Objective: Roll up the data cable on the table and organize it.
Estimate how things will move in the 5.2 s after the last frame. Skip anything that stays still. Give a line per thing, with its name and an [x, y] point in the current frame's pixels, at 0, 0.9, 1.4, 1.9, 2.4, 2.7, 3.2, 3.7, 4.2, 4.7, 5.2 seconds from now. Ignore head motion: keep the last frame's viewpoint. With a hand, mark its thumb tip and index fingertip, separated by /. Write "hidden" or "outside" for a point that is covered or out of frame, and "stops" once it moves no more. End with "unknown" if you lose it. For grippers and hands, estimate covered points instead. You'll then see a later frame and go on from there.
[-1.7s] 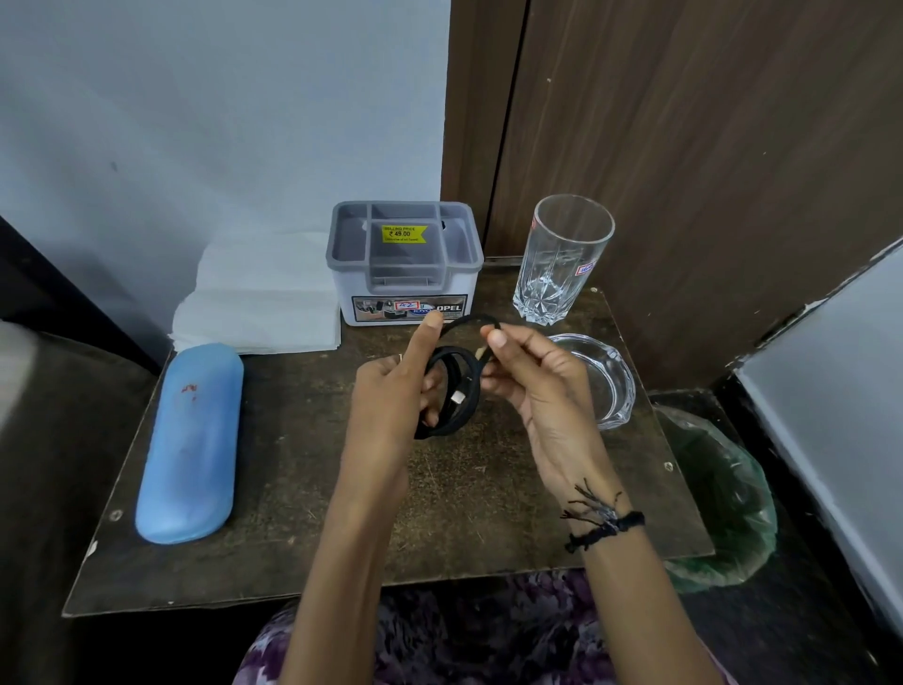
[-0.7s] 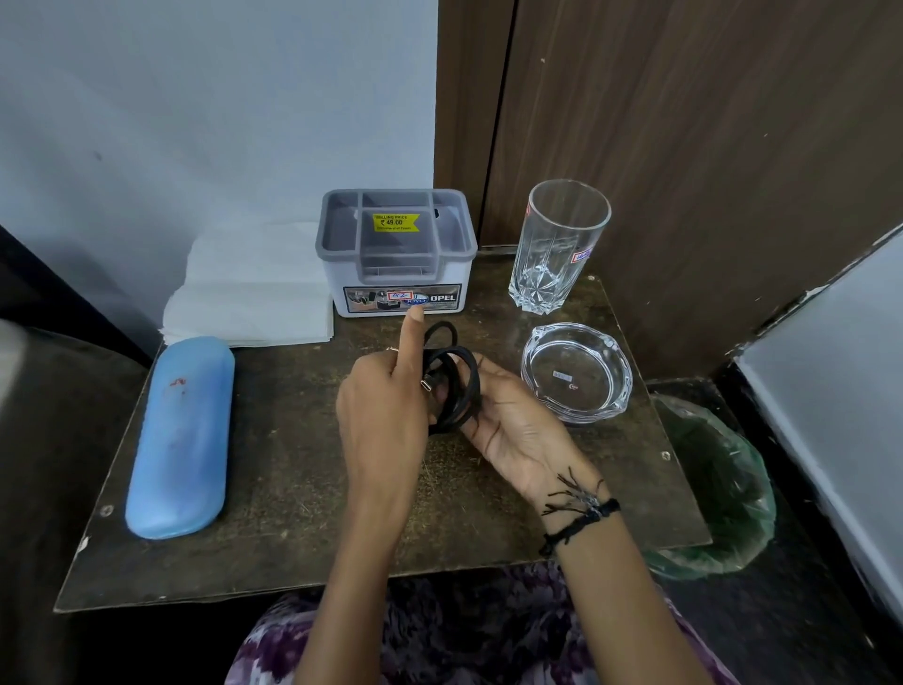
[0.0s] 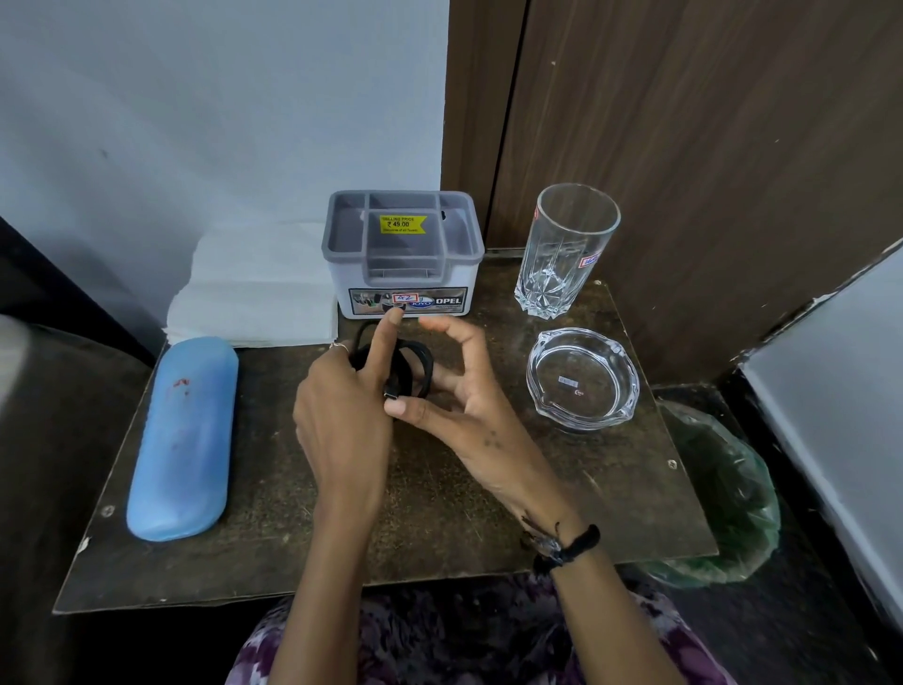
black data cable: [397, 364] [419, 369] [438, 366] [443, 376] [454, 365] [422, 359] [426, 367] [433, 373] [395, 363] [418, 372] [368, 392]
left hand: [393, 309]/[383, 384] [424, 323]/[406, 363] [435, 333]/[443, 344] [448, 353]/[463, 358] [458, 335]/[463, 342] [421, 335]/[420, 330] [428, 339]/[420, 341] [436, 341]/[431, 344] [380, 329]/[394, 346] [403, 343]/[414, 330] [351, 369]/[348, 350]
right hand: [381, 406]/[405, 319] [539, 320]/[567, 305] [471, 347]/[468, 325] [460, 355]/[450, 352] [460, 363]/[457, 345] [423, 368]/[443, 331] [432, 384]/[449, 336] [446, 361]/[448, 342] [453, 345]/[449, 338] [435, 377]/[446, 358] [388, 372]/[383, 370]

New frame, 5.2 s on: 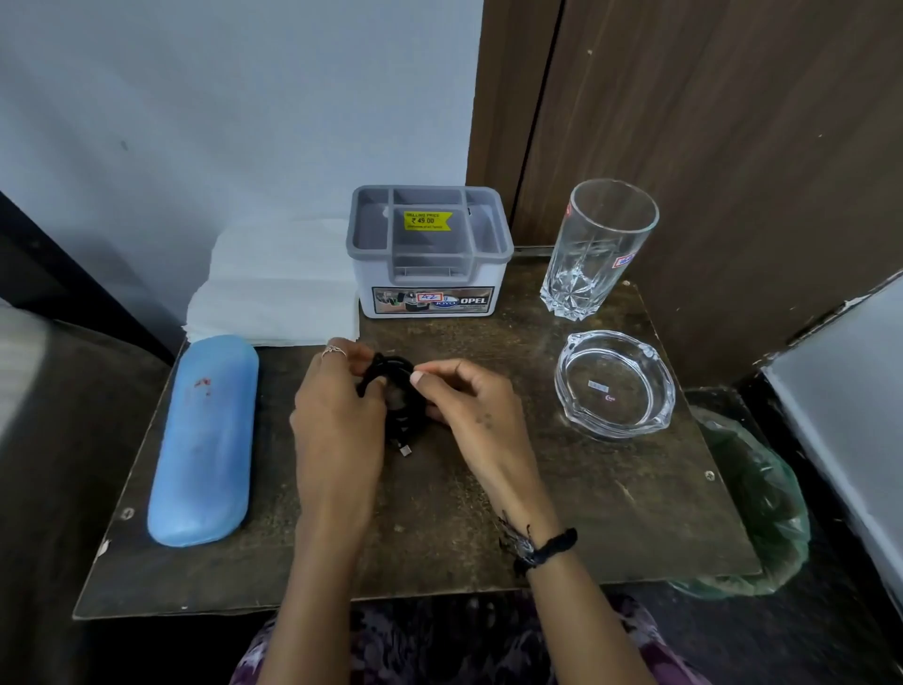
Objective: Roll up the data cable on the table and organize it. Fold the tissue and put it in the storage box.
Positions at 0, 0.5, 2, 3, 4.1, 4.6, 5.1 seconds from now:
black data cable: [397, 397] [325, 392] [287, 399] stops
bunch of white tissues: [277, 284] [277, 284] [282, 282] [417, 363] [430, 420] [448, 422] [447, 430]
left hand: [373, 371]/[371, 350] [306, 386]/[302, 350] [236, 307]/[206, 307] [375, 374]/[341, 350] [387, 448]/[343, 399] [372, 410]/[343, 377] [380, 414]/[348, 367]
right hand: [413, 374]/[407, 372] [344, 380]/[337, 368] [331, 300]/[341, 323] [476, 376]/[532, 332] [500, 410]/[512, 367] [501, 403]/[491, 378] [501, 408]/[504, 393]

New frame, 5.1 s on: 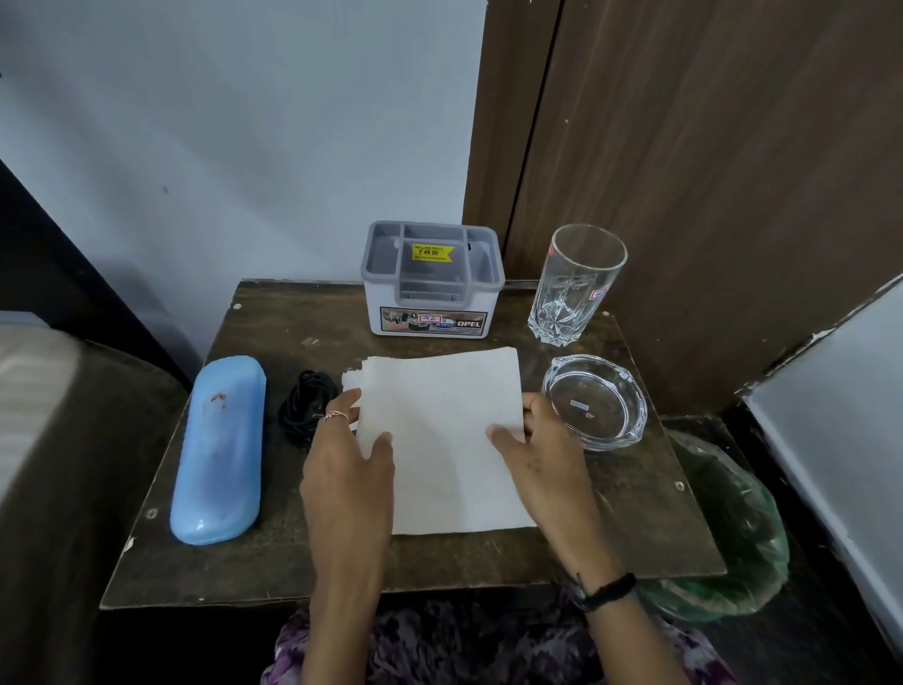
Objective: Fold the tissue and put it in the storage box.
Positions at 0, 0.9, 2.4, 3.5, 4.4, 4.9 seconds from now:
bunch of white tissues: [443, 441] [448, 404] [473, 392] [438, 374] [446, 335] [461, 135]
bunch of white tissues: hidden [445, 519] [424, 468] stops
left hand: [383, 425]/[356, 384] [396, 404]/[391, 368] [376, 419]/[404, 400] [425, 407]/[433, 361] [421, 387]/[442, 370] [404, 203]/[433, 181]
right hand: [491, 422]/[494, 408] [509, 383]/[492, 365] [500, 392]/[512, 358] [472, 417]/[460, 366] [472, 392]/[469, 370] [460, 208]/[462, 193]

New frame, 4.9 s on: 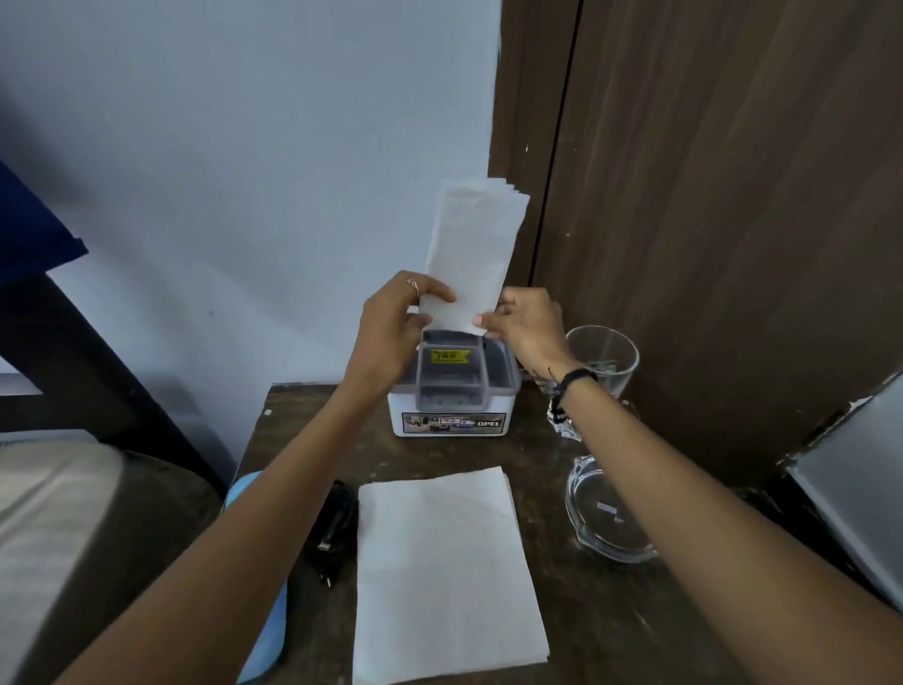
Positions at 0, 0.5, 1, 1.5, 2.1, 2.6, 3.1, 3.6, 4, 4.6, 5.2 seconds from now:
bunch of white tissues: [471, 256] [454, 273] [457, 278] [456, 281] [453, 289] [457, 303] [462, 312] [462, 311] [461, 319] stops
left hand: [422, 318]/[447, 298] [430, 335]/[445, 322] [414, 333]/[450, 319] [429, 336]/[451, 328] [423, 323]/[435, 318] [416, 336]/[433, 337] [422, 330]/[440, 337] [437, 333]/[441, 321] [436, 519]/[442, 491] [431, 563]/[439, 558] [439, 551]/[461, 501]
right hand: [473, 317]/[475, 302] [466, 326]/[472, 313] [466, 332]/[467, 317] [467, 338]/[480, 329] [461, 328]/[470, 322] [464, 338]/[479, 334] [467, 331]/[486, 331] [484, 309]/[506, 289] [488, 476]/[481, 460] [486, 551]/[492, 542] [478, 530]/[496, 510]

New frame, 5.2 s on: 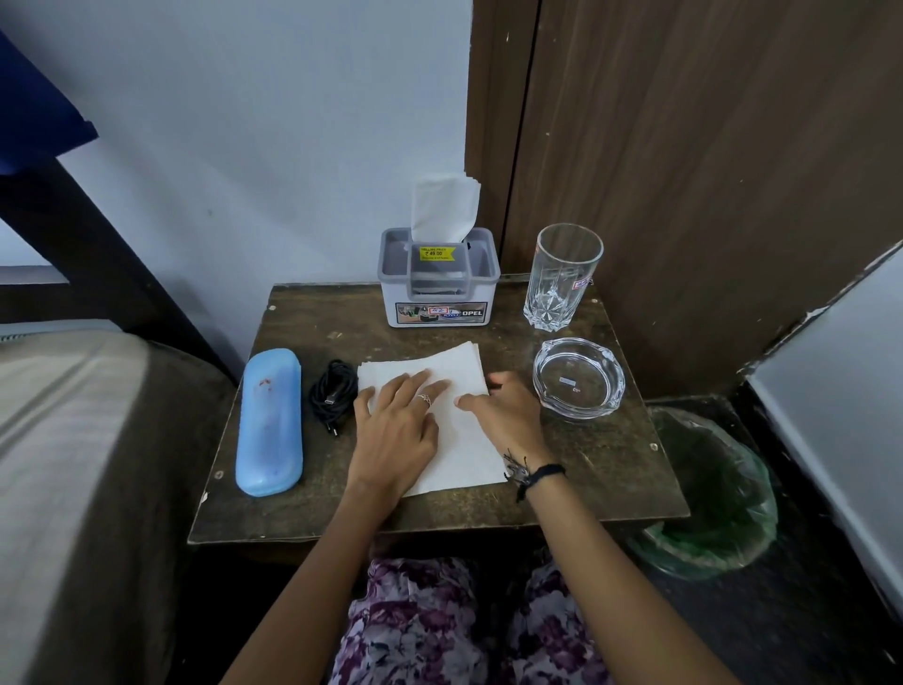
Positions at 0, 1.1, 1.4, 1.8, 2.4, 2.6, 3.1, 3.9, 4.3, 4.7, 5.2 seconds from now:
bunch of white tissues: [439, 418] [443, 407] [443, 436] [447, 430] [446, 372] [452, 377] [463, 373] [449, 192] [446, 208] [452, 224] [449, 231]
left hand: [426, 412]/[445, 376] [405, 400]/[403, 382] [388, 411]/[406, 419] [376, 421]/[395, 434] [428, 386]/[427, 371] [441, 390]/[437, 366] [449, 414]/[447, 365] [419, 256]/[443, 227] [424, 267]/[439, 249] [418, 254]/[432, 266] [420, 273]/[429, 272]
right hand: [458, 396]/[474, 384] [483, 403]/[477, 386] [497, 411]/[487, 411] [485, 409]/[488, 384] [484, 365]/[514, 320] [474, 382]/[467, 353] [485, 404]/[477, 374] [460, 248]/[474, 253] [450, 257]/[458, 255] [449, 245]/[458, 222] [445, 264]/[448, 239]

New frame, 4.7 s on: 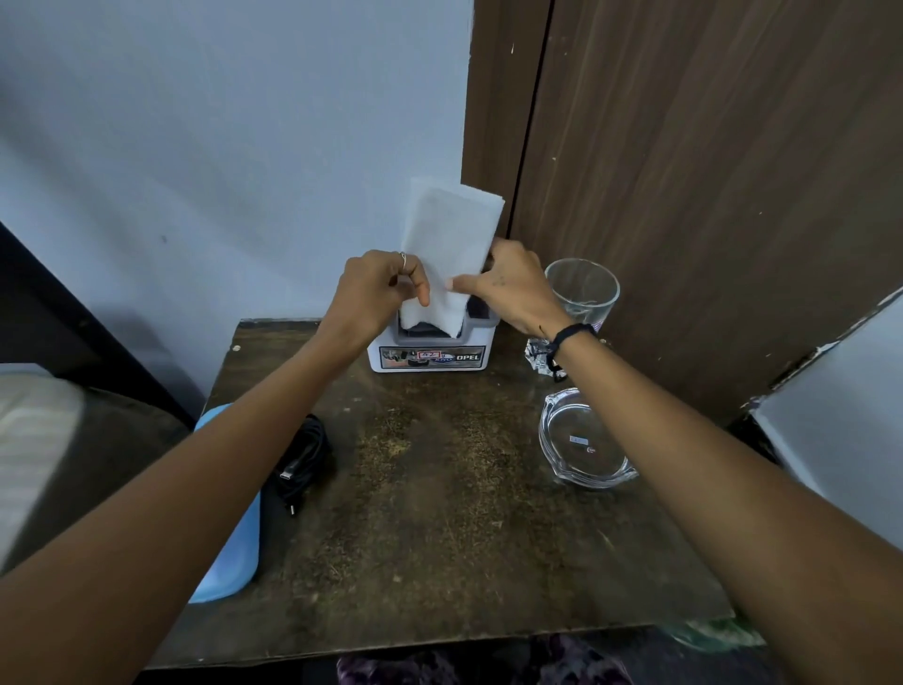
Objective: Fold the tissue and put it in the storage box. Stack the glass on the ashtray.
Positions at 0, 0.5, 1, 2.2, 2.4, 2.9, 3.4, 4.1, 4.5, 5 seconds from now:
bunch of white tissues: [447, 258] [443, 266] [436, 267] [441, 286] [445, 290] [427, 290] stops
left hand: [407, 291]/[422, 306] [409, 312]/[420, 312] [419, 313]/[431, 295] [405, 301]/[430, 315] [392, 308]/[423, 323] [369, 297]/[401, 321] [383, 305]/[407, 297] [456, 338]/[455, 308] [565, 380]/[535, 324] [596, 334]/[538, 287]
right hand: [443, 281]/[453, 255] [438, 304]/[442, 274] [449, 311]/[458, 289] [445, 314]/[451, 278] [455, 298]/[461, 252] [446, 294]/[450, 249] [447, 305]/[456, 240] [474, 330]/[474, 286] [585, 343]/[626, 321] [570, 350]/[584, 291]

